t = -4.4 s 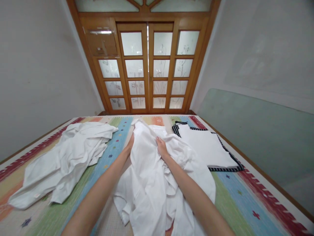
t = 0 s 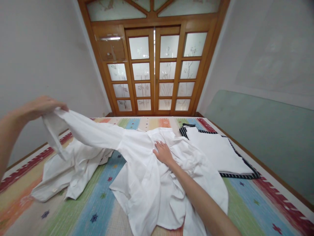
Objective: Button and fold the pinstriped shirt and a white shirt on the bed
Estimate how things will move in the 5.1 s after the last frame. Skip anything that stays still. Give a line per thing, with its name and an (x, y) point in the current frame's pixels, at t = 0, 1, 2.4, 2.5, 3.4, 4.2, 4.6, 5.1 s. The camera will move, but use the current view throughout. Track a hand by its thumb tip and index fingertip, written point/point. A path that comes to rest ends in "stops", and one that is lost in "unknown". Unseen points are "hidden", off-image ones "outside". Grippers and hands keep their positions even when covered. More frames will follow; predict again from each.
white button-up shirt: (155, 170) (156, 170) (156, 167) (156, 166) (155, 166) (155, 161) stops
right hand: (154, 150)/(154, 145) (156, 151)/(155, 150) (160, 133)/(158, 132) (160, 134)/(158, 133) (167, 131)/(164, 130) (166, 123)/(162, 122) (166, 127)/(164, 127) (150, 125)/(151, 127)

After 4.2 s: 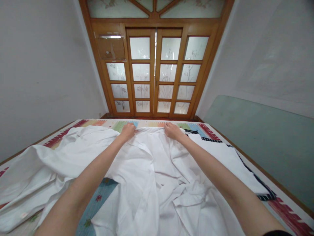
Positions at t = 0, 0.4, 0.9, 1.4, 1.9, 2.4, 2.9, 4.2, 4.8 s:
white button-up shirt: (155, 174) (155, 172) (154, 173) (154, 174) (154, 172) (154, 172) (154, 173) (155, 174) (157, 185)
left hand: (137, 131)/(135, 134) (138, 134)/(136, 133) (141, 129)/(141, 128) (135, 140)/(132, 143) (140, 135)/(136, 139) (142, 136)/(139, 139) unknown
right hand: (167, 130)/(163, 127) (167, 133)/(164, 133) (150, 130)/(150, 132) (146, 145)/(147, 139) (148, 145)/(150, 140) (150, 144)/(151, 140) (151, 143)/(151, 139) (154, 142)/(152, 139) (155, 158)/(153, 153)

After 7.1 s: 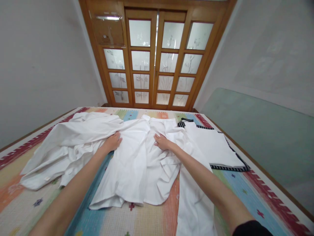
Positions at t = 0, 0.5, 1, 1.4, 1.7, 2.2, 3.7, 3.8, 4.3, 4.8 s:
white button-up shirt: (147, 156) (149, 155) (149, 156) (149, 158) (149, 156) (149, 155) (155, 166) stops
left hand: (121, 139)/(122, 137) (120, 167)/(121, 160) (122, 170)/(123, 161) (121, 171)/(123, 161) (122, 170)/(123, 161) (121, 171)/(123, 162) (106, 213)/(108, 198) (110, 210)/(111, 198) (110, 198)/(109, 200) (83, 220)/(78, 226)
right hand: (155, 144)/(154, 137) (195, 168)/(199, 168) (203, 184)/(214, 191) (226, 163)/(226, 168) (236, 124)/(236, 126) (219, 134)/(218, 132) (216, 192)/(220, 202) (212, 191)/(217, 202) (215, 196)/(219, 198) (233, 205)/(227, 195)

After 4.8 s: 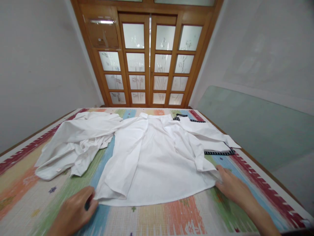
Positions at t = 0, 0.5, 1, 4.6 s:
white button-up shirt: (154, 156) (154, 153) (151, 150) (157, 155)
left hand: (95, 198)/(91, 202) (100, 198)/(110, 183) (94, 198)/(102, 188) unknown
right hand: (220, 181)/(215, 174) (148, 175)/(144, 167) (131, 156)/(128, 155) (165, 206)/(155, 184)

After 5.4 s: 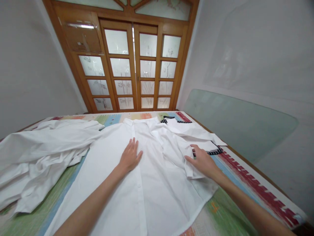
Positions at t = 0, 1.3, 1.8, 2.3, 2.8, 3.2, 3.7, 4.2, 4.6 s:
white button-up shirt: (142, 165) (138, 169) (139, 171) (138, 171) (139, 171) (137, 171) (137, 172) (137, 174) (137, 174)
left hand: (142, 153)/(140, 143) (138, 148)/(138, 152) (138, 155)/(140, 151) (135, 147)/(133, 145) (137, 152)/(138, 148) (138, 151)/(139, 148) (138, 152)/(140, 151) stops
right hand: (187, 155)/(188, 146) (179, 168)/(178, 169) (186, 180)/(193, 184) (188, 192)/(190, 191) (196, 188)/(199, 186) (181, 166)/(182, 169) (179, 163)/(181, 167) (150, 216)/(152, 201) outside/(146, 228)

